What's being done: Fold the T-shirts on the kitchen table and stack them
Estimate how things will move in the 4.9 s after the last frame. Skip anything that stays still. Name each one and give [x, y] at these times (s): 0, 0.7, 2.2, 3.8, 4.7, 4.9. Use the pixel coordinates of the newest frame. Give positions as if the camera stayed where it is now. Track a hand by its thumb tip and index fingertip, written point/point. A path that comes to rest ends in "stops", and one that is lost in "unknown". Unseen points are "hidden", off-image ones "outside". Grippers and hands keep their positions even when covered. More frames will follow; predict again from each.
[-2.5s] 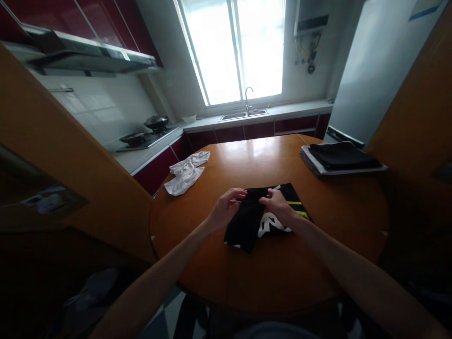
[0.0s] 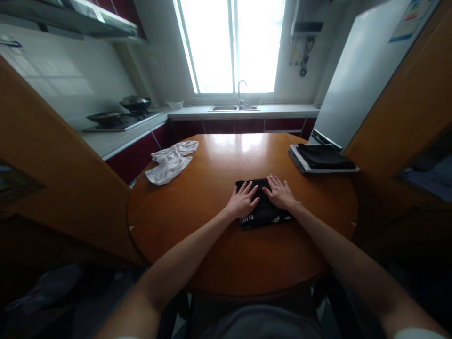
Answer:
black printed T-shirt: [263, 203] [266, 197] [263, 195] [347, 166] [329, 141] [325, 145]
left hand: [260, 199]/[258, 186] [270, 209]/[265, 191] [286, 236]/[291, 216] [318, 176]/[303, 160] [313, 144]/[307, 134] [310, 147]/[304, 138]
right hand: [265, 187]/[268, 177] [279, 195]/[283, 184] [274, 190]/[282, 195] [356, 141]/[358, 135] [338, 129]/[339, 125] [332, 135]/[333, 132]

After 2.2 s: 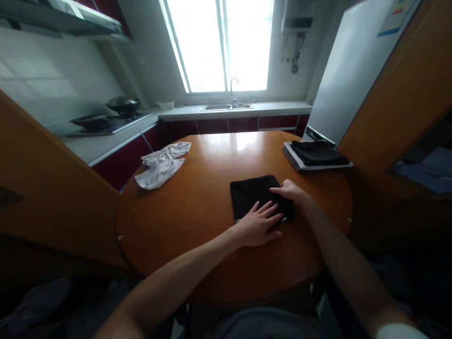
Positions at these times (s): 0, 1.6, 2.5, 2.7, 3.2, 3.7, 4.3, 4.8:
black printed T-shirt: [258, 196] [341, 163] [323, 138] [319, 142] [315, 150] stops
left hand: [283, 237]/[287, 216] [313, 174]/[297, 158] [307, 141]/[301, 132] [304, 144]/[298, 136] [304, 147]/[297, 138] [303, 147]/[299, 137] [314, 149]/[310, 142] [302, 155]/[298, 148]
right hand: [270, 190]/[277, 195] [349, 137]/[351, 131] [331, 126]/[332, 122] [326, 132]/[326, 129] [324, 144]/[328, 143] [325, 140]/[330, 140] [320, 138]/[321, 136] [325, 134]/[323, 131]

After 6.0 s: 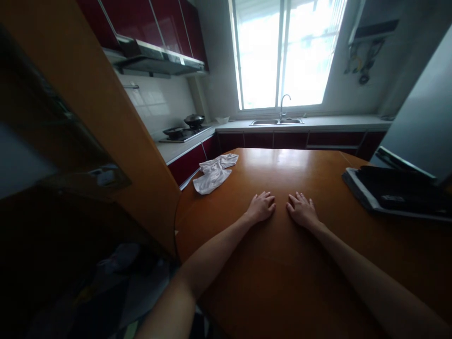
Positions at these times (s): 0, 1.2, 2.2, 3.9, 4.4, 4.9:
white T-shirt: [214, 173] [254, 195] [274, 191] [284, 205] [280, 200] [290, 203]
left hand: [276, 205]/[276, 198] [256, 189]/[263, 185] [247, 191]/[251, 182] [268, 204]/[273, 202] [262, 191]/[269, 189] [266, 200]/[270, 206]
right hand: [288, 204]/[290, 196] [291, 200]/[287, 193] [280, 209]/[275, 199] [304, 200]/[298, 202] [314, 198]/[309, 196] [329, 192]/[324, 190]

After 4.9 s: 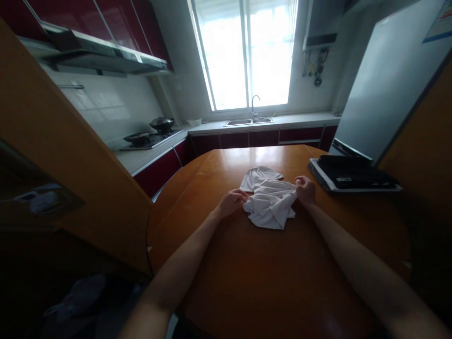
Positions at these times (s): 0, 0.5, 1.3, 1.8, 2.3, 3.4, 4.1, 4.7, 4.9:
white T-shirt: [268, 198] [267, 196] [268, 191] [282, 190] [288, 188] [268, 175] [252, 186] [249, 193] [251, 193]
left hand: [244, 198]/[248, 203] [252, 201]/[251, 203] [247, 199]/[249, 200] [261, 200]/[264, 195] [257, 182]/[256, 177] [246, 165]/[244, 166] [205, 188]/[201, 187] [220, 222]/[224, 224] [218, 230]/[223, 232]
right hand: [297, 182]/[293, 181] [290, 188]/[286, 188] [275, 200]/[277, 205] [334, 179]/[336, 181] [348, 177]/[347, 181] [302, 196]/[300, 200] [290, 207]/[287, 204] [278, 218]/[278, 224] [288, 215]/[289, 222]

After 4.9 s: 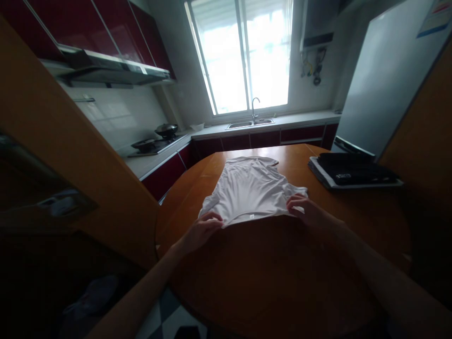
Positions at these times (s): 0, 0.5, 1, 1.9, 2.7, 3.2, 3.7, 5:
white T-shirt: [251, 192] [249, 201] [252, 199] [252, 218] [256, 225] [258, 211] [259, 204] [257, 202]
left hand: [221, 228]/[225, 230] [218, 205]/[216, 197] [192, 203]/[190, 202] [217, 258]/[225, 254] unknown
right hand: [286, 212]/[288, 219] [299, 189]/[298, 187] [324, 198]/[328, 198] [294, 265]/[284, 262] [274, 167]/[277, 167] [281, 157]/[283, 152] [278, 156]/[279, 154] [271, 159]/[272, 156]

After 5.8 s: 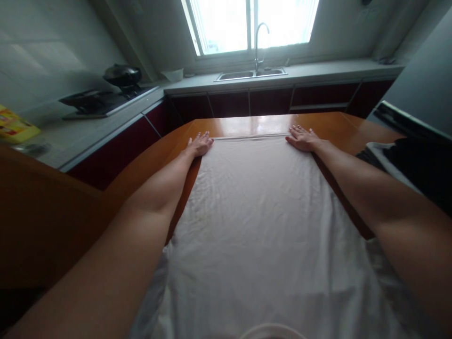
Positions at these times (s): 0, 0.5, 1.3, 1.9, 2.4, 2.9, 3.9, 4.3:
white T-shirt: [261, 231] [261, 231] [261, 231] [261, 231] [261, 231] [265, 241] [268, 258] [268, 258]
left hand: [213, 139]/[210, 132] [227, 152]/[222, 144] [208, 238]/[204, 211] [237, 338]/[242, 281] outside outside [194, 306]/[203, 264] [140, 277]/[136, 249]
right hand: [284, 138]/[287, 128] [275, 145]/[279, 136] [329, 242]/[329, 213] [318, 322]/[303, 268] outside outside outside/[254, 286] outside/[254, 285]

